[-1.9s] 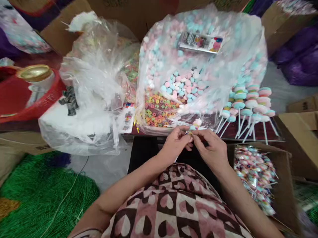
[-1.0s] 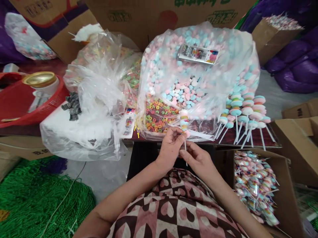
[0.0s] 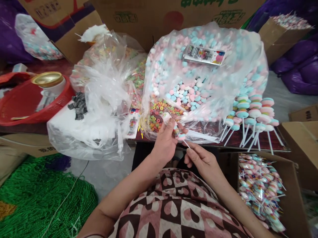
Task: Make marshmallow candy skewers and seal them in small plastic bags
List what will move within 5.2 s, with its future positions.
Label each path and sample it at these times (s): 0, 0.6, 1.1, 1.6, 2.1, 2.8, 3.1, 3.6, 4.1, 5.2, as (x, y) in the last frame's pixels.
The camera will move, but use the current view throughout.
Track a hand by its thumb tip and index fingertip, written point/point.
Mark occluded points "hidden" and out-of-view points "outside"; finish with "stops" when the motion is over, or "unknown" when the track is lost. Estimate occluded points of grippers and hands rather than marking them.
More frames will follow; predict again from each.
marshmallow skewer in small clear bag: (174, 127) (181, 124) (188, 127) (193, 129) (194, 128) (196, 132) (200, 130) (196, 129) (198, 132) (195, 133)
left hand: (176, 118)/(178, 118) (189, 133)/(189, 136) (196, 138)/(196, 137) (195, 141)/(197, 141) (198, 139)/(195, 137) (193, 141)/(193, 136) (198, 141)/(196, 143) (196, 139)/(195, 135) (195, 140)/(194, 138) (194, 141)/(191, 132)
right hand: (186, 149)/(180, 144) (199, 143)/(194, 138) (198, 139)/(194, 138) (199, 145)/(196, 147) (200, 140)/(197, 139) (200, 147)/(197, 148) (202, 144)/(200, 143) (199, 139)/(196, 138) (198, 143)/(196, 145) (197, 141)/(194, 141)

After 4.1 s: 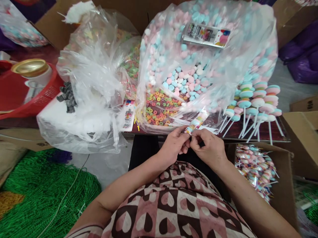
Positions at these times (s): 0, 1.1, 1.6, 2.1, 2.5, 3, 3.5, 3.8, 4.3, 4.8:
marshmallow skewer in small clear bag: (196, 123) (192, 124) (192, 125) (195, 124) (193, 121) (193, 122) (195, 123) (189, 119) (193, 121) (199, 128)
left hand: (192, 132)/(192, 130) (191, 133)/(189, 123) (191, 132)/(187, 122) (195, 133)/(195, 135) (193, 135)/(195, 126) (193, 133)/(192, 122) (195, 131)/(192, 136) (189, 127)/(188, 124) (193, 131)/(192, 126) (198, 137)/(202, 145)
right hand: (196, 135)/(193, 137) (194, 132)/(191, 132) (195, 134)/(192, 137) (200, 135)/(198, 136) (196, 131)/(193, 130) (198, 133)/(195, 132) (197, 136)/(195, 137) (198, 137)/(196, 135) (195, 131)/(194, 132) (200, 137)/(202, 140)

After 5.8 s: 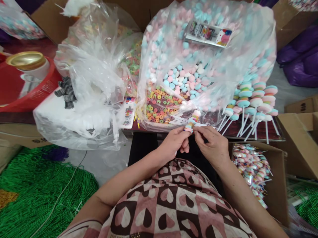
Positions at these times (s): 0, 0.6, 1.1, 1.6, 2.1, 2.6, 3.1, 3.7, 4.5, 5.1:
marshmallow skewer in small clear bag: (192, 122) (193, 122) (193, 122) (192, 122) (193, 121) (196, 122) (191, 117) (189, 117) (191, 118) (182, 120)
left hand: (193, 131)/(190, 136) (193, 131)/(191, 136) (192, 130)/(190, 137) (191, 131)/(189, 137) (190, 131)/(192, 132) (192, 132)/(193, 135) (191, 124)/(190, 132) (190, 125)/(190, 132) (189, 125)/(191, 127) (186, 120)/(184, 120)

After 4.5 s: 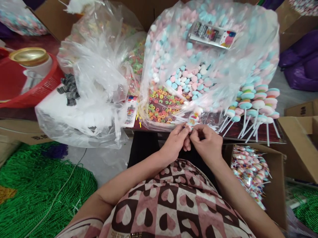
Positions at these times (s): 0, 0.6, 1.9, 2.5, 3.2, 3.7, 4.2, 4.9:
marshmallow skewer in small clear bag: (194, 118) (185, 120) (179, 121) (177, 124) (181, 128) (180, 121) (186, 122) (186, 115)
left hand: (192, 125)/(193, 127) (189, 119)/(187, 120) (188, 121)/(182, 116) (182, 116)/(179, 119) (183, 117)/(188, 128) (183, 119)/(183, 120) (195, 132)/(192, 134) (186, 129)/(185, 133)
right hand: (196, 130)/(193, 130) (201, 129)/(198, 128) (193, 133)/(192, 136) (199, 126)/(199, 123) (198, 128)/(195, 127) (186, 138)/(184, 138) (194, 134)/(194, 134) (195, 131)/(192, 131)

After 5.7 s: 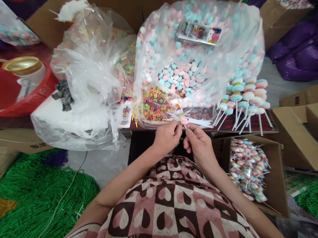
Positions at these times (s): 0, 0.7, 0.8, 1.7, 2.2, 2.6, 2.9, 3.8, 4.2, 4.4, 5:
marshmallow skewer in small clear bag: (179, 113) (175, 114) (174, 116) (177, 120) (177, 119) (184, 117) (183, 116) (183, 117) (185, 120) (183, 121) (181, 119)
left hand: (180, 125)/(179, 131) (178, 125)/(174, 132) (177, 125)/(172, 131) (179, 128)/(174, 135) (181, 126)/(174, 121) (177, 127)/(176, 125) (178, 124)/(175, 124) (183, 129)/(178, 126) (187, 128)/(180, 127) (191, 127)/(183, 127) (184, 121)/(185, 121)
right hand: (185, 128)/(183, 126) (188, 126)/(185, 124) (192, 124)/(190, 121) (185, 123)/(184, 123) (186, 125)/(183, 126) (184, 131)/(180, 133) (191, 125)/(189, 124) (188, 130)/(185, 130) (190, 130)/(188, 131) (191, 127)/(191, 129) (188, 129)/(190, 133)

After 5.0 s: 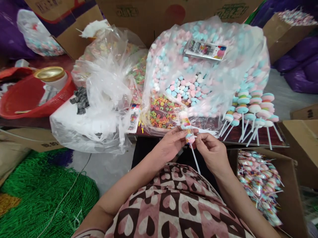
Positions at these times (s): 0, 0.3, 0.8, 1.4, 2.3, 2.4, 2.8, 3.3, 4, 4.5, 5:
marshmallow skewer in small clear bag: (187, 128) (182, 124) (178, 128) (175, 130) (169, 120) (172, 121) (190, 111) (186, 113) (193, 106) (170, 121) (174, 124)
left hand: (191, 130)/(191, 130) (187, 128)/(184, 124) (169, 117)/(173, 116) (154, 111)/(163, 105) (183, 121)/(184, 120) (189, 127)/(188, 127) (190, 130)/(188, 128) (182, 131)/(185, 135) (184, 131)/(186, 134) (177, 122)/(172, 116) (184, 128)/(180, 120)
right hand: (194, 138)/(195, 142) (204, 133)/(203, 132) (193, 141)/(189, 137) (196, 144)/(190, 141) (185, 143)/(182, 147) (185, 142)/(184, 149) (192, 138)/(187, 139) (185, 142)/(180, 146) (194, 133)/(190, 141) (194, 140)/(190, 135) (184, 143)/(182, 141)

